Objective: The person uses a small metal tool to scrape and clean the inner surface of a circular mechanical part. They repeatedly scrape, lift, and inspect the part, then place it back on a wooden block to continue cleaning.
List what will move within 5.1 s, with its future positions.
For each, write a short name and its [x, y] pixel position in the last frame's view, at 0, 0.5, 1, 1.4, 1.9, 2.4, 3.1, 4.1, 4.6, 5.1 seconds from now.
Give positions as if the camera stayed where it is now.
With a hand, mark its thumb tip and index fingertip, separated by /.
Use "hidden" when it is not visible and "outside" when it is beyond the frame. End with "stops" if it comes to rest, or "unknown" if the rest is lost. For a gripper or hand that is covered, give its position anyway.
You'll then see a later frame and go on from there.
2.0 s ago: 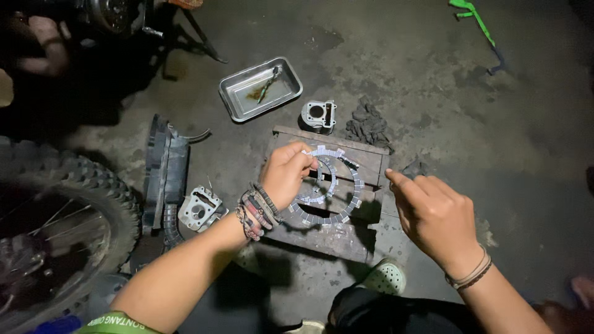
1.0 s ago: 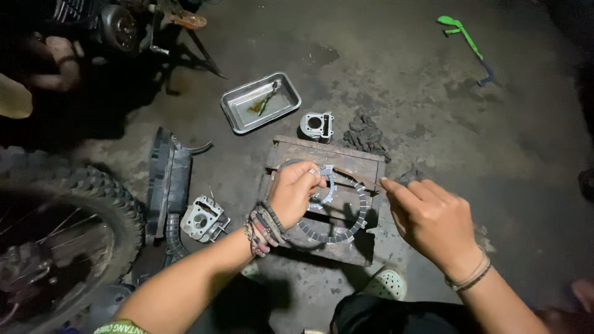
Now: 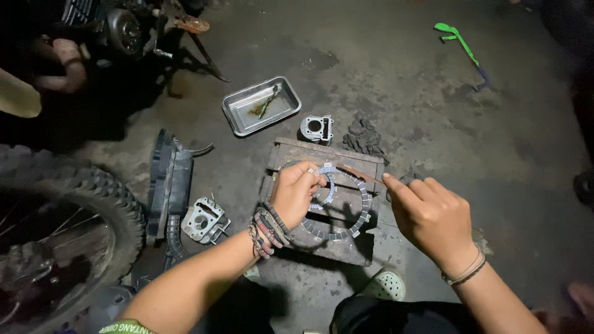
ring-shaped clutch friction plate: [331, 203] [327, 196] [325, 192] [327, 193] [329, 194] [329, 207] [328, 211] [329, 195] [324, 190] [310, 189]
orange hacksaw blade: [407, 192] [409, 192] [406, 190] [404, 186] [401, 187] [405, 202] [406, 215] [402, 185] [394, 183] [369, 180]
left hand: [319, 175]/[326, 183] [312, 168]/[319, 178] [308, 165]/[316, 175] [311, 166]/[319, 176] [315, 169]/[322, 179] [310, 177]/[317, 191] [313, 181]/[318, 187] [320, 167]/[326, 175] [313, 162]/[319, 171] [296, 164]/[301, 172]
right hand: [404, 190]/[390, 182] [399, 193]/[388, 185] [399, 191]/[386, 183] [399, 189]/[386, 180] [392, 190]/[380, 182] [394, 202]/[383, 191] [390, 215]/[382, 207] [387, 192]/[380, 183] [381, 190]/[374, 181] [357, 185]/[350, 177]

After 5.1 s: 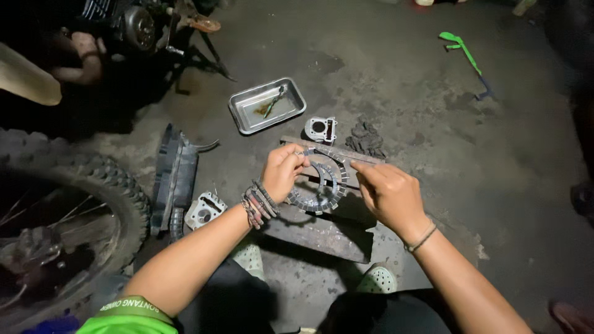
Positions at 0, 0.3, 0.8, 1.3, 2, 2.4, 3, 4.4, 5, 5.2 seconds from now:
ring-shaped clutch friction plate: [316, 180] [291, 176] [289, 186] [294, 191] [298, 176] [290, 176] [294, 183] [294, 180] stops
orange hacksaw blade: [373, 172] [373, 169] [372, 183] [369, 191] [355, 221] [374, 194] [373, 193] [383, 197] [368, 200] [363, 200]
left hand: [303, 155]/[308, 164] [272, 158]/[280, 162] [281, 163]/[286, 165] [292, 166]/[295, 166] [278, 152]/[281, 151] [274, 151]/[278, 149] [284, 159]/[289, 159] [281, 153]/[288, 153] [289, 157]/[295, 157] [290, 156]/[295, 156]
right hand: [362, 177]/[355, 169] [368, 174]/[352, 156] [368, 190]/[353, 154] [358, 193]/[350, 171] [347, 204]/[343, 183] [360, 206]/[344, 195] [347, 204]/[330, 203] [372, 215]/[354, 202] [358, 213]/[339, 202] [356, 209]/[338, 202]

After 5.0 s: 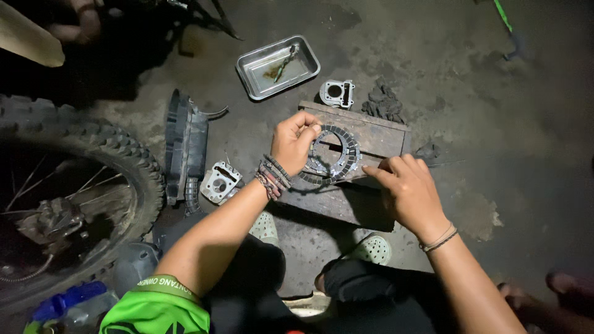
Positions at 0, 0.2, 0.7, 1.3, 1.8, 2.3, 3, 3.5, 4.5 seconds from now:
orange hacksaw blade: [399, 172] [395, 172] [423, 168] [422, 161] [401, 166] [425, 171] [383, 206] [376, 210] [378, 204]
left hand: [316, 127]/[322, 127] [317, 125]/[322, 125] [308, 121]/[315, 122] [321, 133]/[325, 135] [328, 136]/[331, 140] [318, 129]/[323, 128] [304, 124]/[308, 122] [310, 131]/[315, 129] [305, 131]/[309, 129]
right hand: [387, 185]/[367, 174] [386, 181]/[367, 174] [411, 178]/[392, 168] [390, 180]/[376, 174] [377, 179]/[366, 180] [407, 180]/[392, 168] [374, 191]/[372, 152] [364, 194]/[364, 155] [367, 194]/[365, 155]

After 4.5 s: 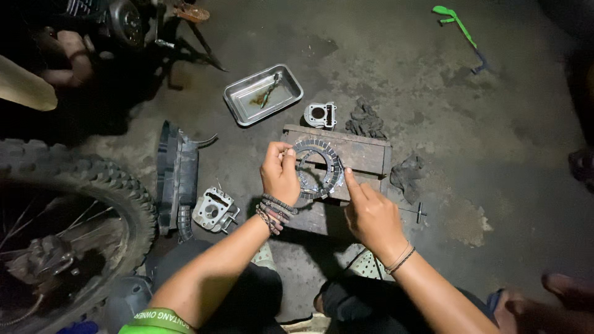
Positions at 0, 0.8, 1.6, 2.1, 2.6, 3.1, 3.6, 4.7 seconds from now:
ring-shaped clutch friction plate: [311, 169] [310, 169] [312, 177] [312, 178] [309, 184] [304, 185] [314, 185] [313, 178]
orange hacksaw blade: [362, 217] [370, 221] [367, 210] [368, 211] [372, 210] [375, 203] [358, 221] [363, 218]
left hand: [288, 153]/[292, 151] [287, 150]/[291, 149] [297, 158]/[300, 156] [298, 157]/[301, 156] [304, 162]/[308, 160] [304, 162]/[308, 161] [308, 159]/[311, 159] [312, 161]/[316, 174]
right hand: [352, 209]/[345, 171] [360, 204]/[353, 168] [355, 206]/[346, 173] [358, 202]/[343, 173] [359, 197]/[341, 176] [357, 206]/[340, 181] [356, 191]/[355, 174] [348, 209]/[336, 196]

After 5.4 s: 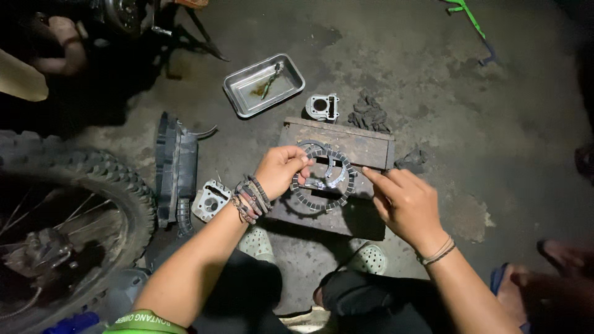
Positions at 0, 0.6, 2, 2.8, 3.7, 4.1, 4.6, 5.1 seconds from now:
ring-shaped clutch friction plate: [322, 180] [318, 184] [316, 172] [320, 159] [317, 153] stops
orange hacksaw blade: [398, 186] [395, 179] [399, 185] [390, 200] [391, 203] [384, 210] [379, 205] [384, 203]
left hand: [305, 159]/[311, 162] [305, 163]/[310, 167] [297, 153]/[302, 156] [294, 147]/[299, 146] stops
right hand: [379, 192]/[368, 175] [380, 187]/[365, 172] [374, 193]/[365, 175] [376, 187]/[368, 170] [376, 189]/[367, 170] [371, 191]/[362, 172] [372, 191]/[363, 170] [379, 178]/[376, 161]

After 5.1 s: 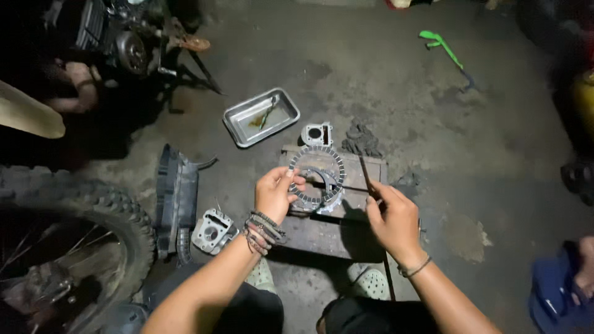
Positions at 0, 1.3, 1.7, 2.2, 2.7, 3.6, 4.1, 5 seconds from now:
ring-shaped clutch friction plate: [316, 175] [351, 180] [340, 195] [331, 175] [312, 156] [315, 160] [317, 160] [307, 149]
left hand: [290, 172]/[296, 171] [326, 192]/[327, 185] [314, 185]/[315, 174] [299, 176]/[299, 169] [283, 166]/[282, 160] [287, 172]/[285, 167] [292, 174]/[288, 167] [279, 167]/[275, 162]
right hand: [373, 199]/[369, 182] [381, 192]/[384, 177] [372, 195]/[373, 175] [379, 192]/[381, 176] [364, 211]/[355, 194] [357, 215]/[347, 195] [354, 216]/[345, 194] [372, 202]/[369, 186]

